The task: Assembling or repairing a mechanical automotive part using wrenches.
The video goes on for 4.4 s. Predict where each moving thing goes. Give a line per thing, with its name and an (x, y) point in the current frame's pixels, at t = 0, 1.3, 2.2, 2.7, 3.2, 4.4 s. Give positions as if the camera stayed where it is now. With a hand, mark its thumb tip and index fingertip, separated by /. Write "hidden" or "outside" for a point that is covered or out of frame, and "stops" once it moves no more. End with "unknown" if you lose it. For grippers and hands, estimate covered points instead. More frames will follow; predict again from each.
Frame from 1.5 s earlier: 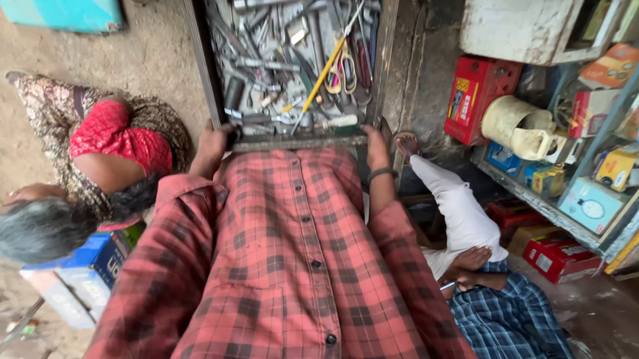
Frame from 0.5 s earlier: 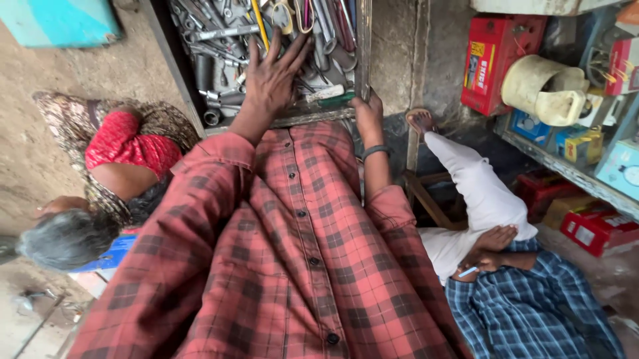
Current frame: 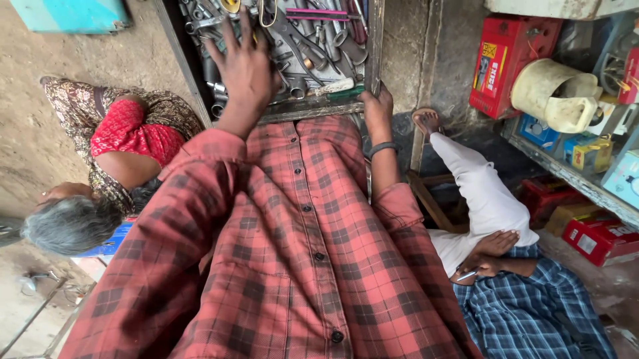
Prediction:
wooden tool drawer: (278, 55) (276, 63) (278, 61) (284, 73) (290, 73) (300, 58)

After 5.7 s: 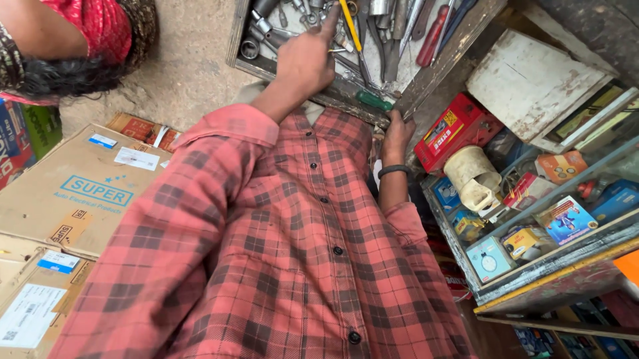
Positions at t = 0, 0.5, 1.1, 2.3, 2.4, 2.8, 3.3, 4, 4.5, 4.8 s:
wooden tool drawer: (349, 48) (352, 49) (355, 47) (364, 22) (367, 20) hidden hidden hidden hidden hidden
small dark metal socket: hidden hidden (273, 87) (270, 37) (264, 23) (281, 44) (329, 14) outside hidden hidden
left hand: (327, 60)/(330, 3) (320, 96)/(329, 60) (278, 91)/(285, 65) (272, 41)/(278, 33) (270, 31)/(275, 25) (286, 48)/(290, 40) (337, 13)/(339, 5) outside unknown
right hand: (394, 111)/(396, 106) (397, 112)/(397, 107) (395, 112)/(396, 106) (417, 109)/(410, 104) (416, 117)/(405, 113) (446, 128)/(441, 124) outside outside unknown

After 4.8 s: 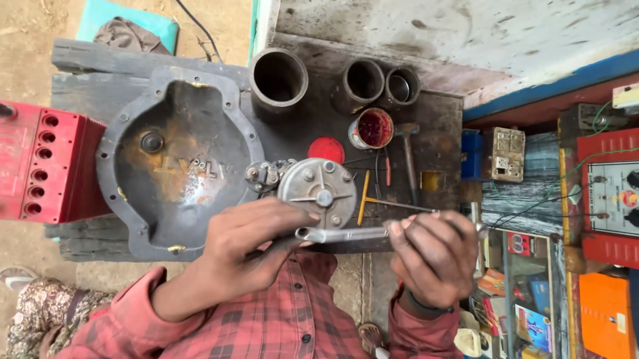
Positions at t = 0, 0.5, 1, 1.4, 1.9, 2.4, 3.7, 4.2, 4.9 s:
long steel ring spanner: (384, 232) (401, 179) (441, 152) (429, 161) (380, 211) (309, 275) hidden (433, 163) (422, 125)
starter motor with silver end cap: (318, 195) (328, 188) (333, 204) (324, 204) (318, 184) (317, 192) (329, 193) (334, 191) (336, 183)
left hand: (300, 239)/(309, 214) (332, 204)/(348, 184) (352, 194)/(356, 173) (341, 196)/(347, 167) (324, 225)/(318, 138) (318, 233)/(312, 141) (333, 232)/(326, 170) (361, 200)/(359, 168) (367, 188)/(363, 182)
right hand: (393, 224)/(393, 224) (400, 184)/(377, 150) (402, 170)/(396, 136) (395, 180)/(390, 152) (389, 248)/(399, 188) (348, 323)/(335, 287) (464, 253)/(458, 272) (495, 123)/(492, 139) (421, 45)/(437, 59)

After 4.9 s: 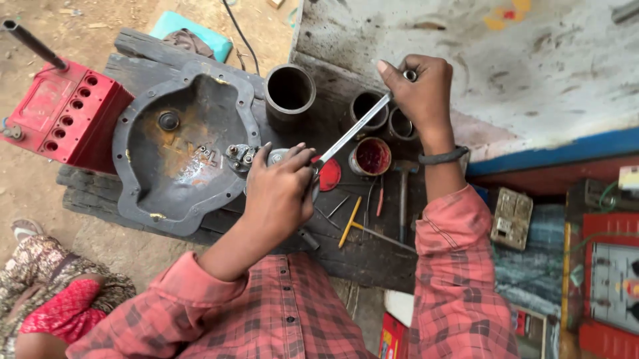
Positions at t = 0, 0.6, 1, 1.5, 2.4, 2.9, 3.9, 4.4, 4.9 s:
long steel ring spanner: (361, 122) (361, 179) (295, 231) (317, 117) (268, 194) (370, 149) (305, 116) (360, 214) (258, 214)
starter motor with silver end cap: (288, 175) (273, 183) (284, 187) (282, 193) (285, 181) (277, 185) (280, 194) (280, 189) (285, 191)
left hand: (313, 183)/(310, 177) (287, 230)/(270, 138) (307, 218)/(224, 154) (295, 223)/(267, 162) (284, 203)/(256, 154) (291, 218)/(259, 165) (291, 222)/(261, 186) (298, 214)/(263, 179) (292, 202)/(267, 181)
right hand: (389, 66)/(405, 81) (403, 183)/(413, 181) (270, 298)/(267, 288) (297, 56)/(312, 63) (164, 213)/(176, 211) (405, 97)/(413, 116) (266, 47)/(275, 46) (395, 233)/(404, 240) (164, 244)/(110, 233)

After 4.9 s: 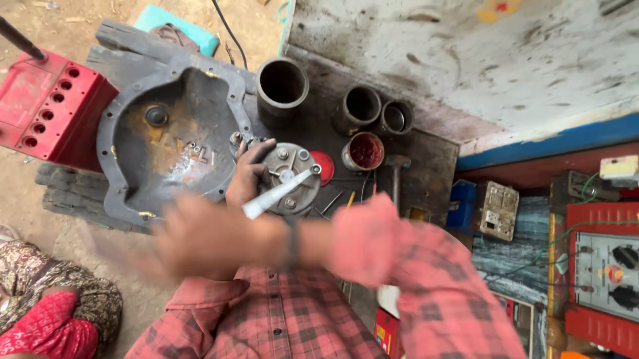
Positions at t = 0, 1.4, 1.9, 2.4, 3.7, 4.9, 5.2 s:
long steel ring spanner: (262, 202) (350, 235) (323, 196) (319, 190) (292, 246) (237, 260) (214, 138)
starter motor with silver end cap: (287, 179) (282, 177) (278, 178) (277, 179) (278, 172) (279, 179) (270, 184)
left hand: (294, 191)/(268, 170) (274, 204)/(267, 177) (259, 203)/(255, 179) (263, 200)/(254, 176) (302, 205)/(228, 161) (246, 190)/(254, 184) (264, 196)/(250, 178)
right hand: (165, 236)/(108, 225) (373, 258)/(382, 258) (364, 213)/(349, 197) (372, 194)/(342, 181) (328, 304)/(311, 298) (217, 345)/(214, 335) (140, 90)/(145, 85)

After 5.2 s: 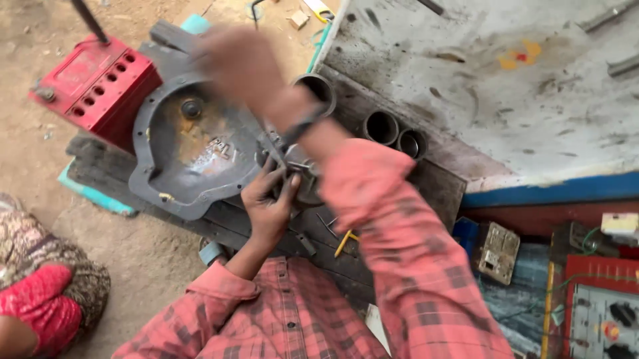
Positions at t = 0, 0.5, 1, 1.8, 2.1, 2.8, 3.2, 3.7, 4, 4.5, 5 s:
long steel ring spanner: (262, 125) (354, 156) (299, 236) (335, 146) (295, 242) (308, 113) (288, 241) (258, 120) (339, 202) (218, 193) (349, 167)
starter motor with silver end cap: (303, 175) (310, 166) (320, 167) (298, 174) (308, 168) (302, 172) (307, 170) (299, 170) (303, 169) (300, 176) (302, 171)
left hand: (296, 184)/(286, 166) (288, 171)/(291, 159) (292, 165)/(296, 161) (274, 175)/(274, 163) (278, 166)/(283, 161) (277, 170)/(271, 162) (277, 179)/(284, 169) (284, 173)/(270, 163) (278, 176)/(282, 164) (290, 185)/(280, 169) (281, 174)/(282, 163)
right hand: (212, 71)/(217, 69) (391, 126)/(400, 138) (297, 308)/(292, 299) (353, 109)/(366, 105) (307, 306)/(293, 300) (315, 70)/(325, 66) (294, 312)/(281, 307) (231, 78)/(239, 71) (377, 198)/(387, 211) (128, 213)/(135, 213) (381, 147)/(390, 153)

